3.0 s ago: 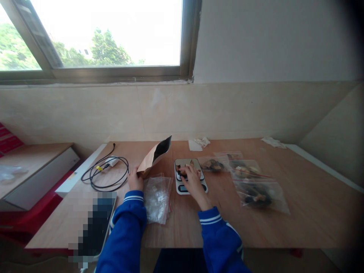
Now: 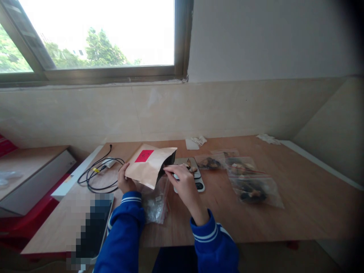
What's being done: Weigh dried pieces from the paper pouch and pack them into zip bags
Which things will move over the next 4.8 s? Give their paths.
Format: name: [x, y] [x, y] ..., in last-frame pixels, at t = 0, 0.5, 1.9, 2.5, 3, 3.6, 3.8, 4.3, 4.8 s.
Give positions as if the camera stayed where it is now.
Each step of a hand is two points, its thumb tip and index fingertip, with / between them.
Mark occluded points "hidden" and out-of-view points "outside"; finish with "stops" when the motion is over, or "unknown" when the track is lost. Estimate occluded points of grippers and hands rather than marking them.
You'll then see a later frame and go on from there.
brown paper pouch with red label: [149, 165] [151, 162] [153, 166] [159, 174] [152, 172] [153, 168] [152, 167] [152, 162] [151, 161]
dark dried piece: [167, 168] [187, 159] hidden hidden hidden hidden hidden hidden hidden
dark dried piece: hidden hidden hidden hidden hidden hidden [165, 164] [190, 156] [195, 161]
left hand: [130, 172]/[130, 165] [133, 176]/[135, 166] [132, 174]/[133, 165] [137, 171]/[136, 164] [137, 171]/[134, 164] [140, 171]/[139, 165] [140, 172]/[138, 165] [137, 175]/[136, 167] [136, 175]/[136, 167]
right hand: [168, 173]/[163, 171] [184, 160]/[182, 156] [168, 167]/[163, 169] unknown

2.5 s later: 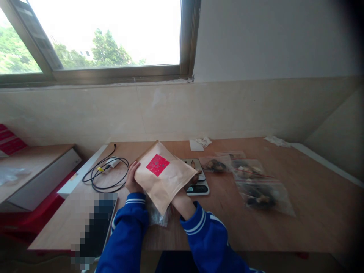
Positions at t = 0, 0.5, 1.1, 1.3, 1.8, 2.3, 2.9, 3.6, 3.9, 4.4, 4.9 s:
brown paper pouch with red label: [162, 175] [156, 172] [157, 169] [156, 167] [155, 162] stops
dark dried piece: hidden hidden hidden [169, 166] [195, 158] [200, 162] [202, 161] [199, 164] stops

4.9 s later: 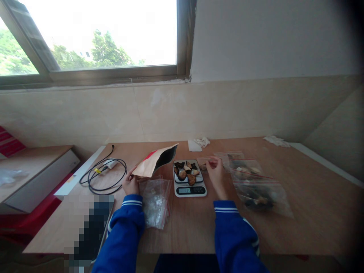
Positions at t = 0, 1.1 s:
right hand: [207, 161]/[211, 158] [200, 175]/[201, 171]

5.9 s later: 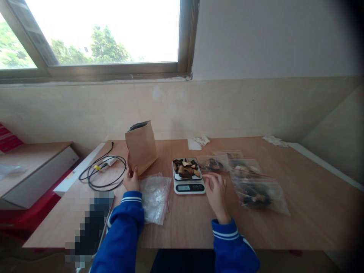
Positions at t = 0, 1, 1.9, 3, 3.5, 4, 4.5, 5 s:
clear zip bag: [155, 199] [155, 199] [152, 198] [174, 182] [163, 168] stops
left hand: [137, 168]/[135, 167] [147, 170]/[144, 164] [161, 205]/[163, 195] [163, 181]/[165, 172] [156, 167]/[156, 165] [157, 169]/[158, 168] [159, 170]/[159, 169] [160, 170]/[160, 167]
right hand: [208, 180]/[203, 177] [211, 186]/[205, 183] [208, 187]/[202, 184] [191, 182]/[187, 187] [196, 181]/[191, 173] [195, 180]/[192, 179] [196, 179]/[195, 179] [199, 175]/[197, 175]

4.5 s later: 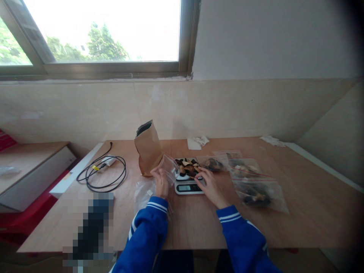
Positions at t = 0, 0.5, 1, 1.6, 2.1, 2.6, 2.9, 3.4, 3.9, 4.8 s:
tan dried piece: [192, 174] [191, 172] [171, 165] hidden hidden hidden hidden hidden hidden hidden
bunch of dried pieces: hidden hidden hidden hidden hidden [184, 164] [182, 165] [187, 164] [189, 160] [170, 158]
right hand: [197, 178]/[196, 179] [200, 174]/[198, 174] [177, 168]/[170, 161] [195, 166]/[190, 161] [185, 158]/[180, 153] [184, 161]/[180, 157] [178, 166]/[177, 159] [184, 164]/[186, 165] [185, 156]/[188, 160] [163, 155]/[167, 156]

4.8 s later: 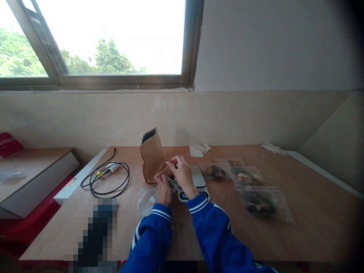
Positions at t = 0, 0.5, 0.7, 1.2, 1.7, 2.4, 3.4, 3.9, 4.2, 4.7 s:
clear zip bag: [168, 178] [168, 178] [168, 177] [166, 176] [166, 176] [164, 176] [165, 174] [171, 174] [173, 182] [179, 189]
bunch of dried pieces: [174, 165] [169, 170] [169, 175] [168, 174] [167, 174] [165, 175] [166, 174] [171, 174] [173, 182] [178, 189]
left hand: [162, 176]/[162, 174] [161, 176]/[162, 173] [159, 176]/[160, 173] [157, 176]/[159, 174] [157, 176]/[158, 174] [153, 178]/[154, 175] [155, 177]/[156, 175] [157, 177]/[155, 172] unknown
right hand: [168, 161]/[171, 163] [169, 158]/[166, 159] [179, 158]/[173, 158] [182, 172]/[179, 168] [178, 160]/[174, 160] [168, 167]/[169, 168] [175, 165]/[173, 164] [177, 177]/[179, 167] [187, 180]/[181, 174] [197, 184]/[189, 180]

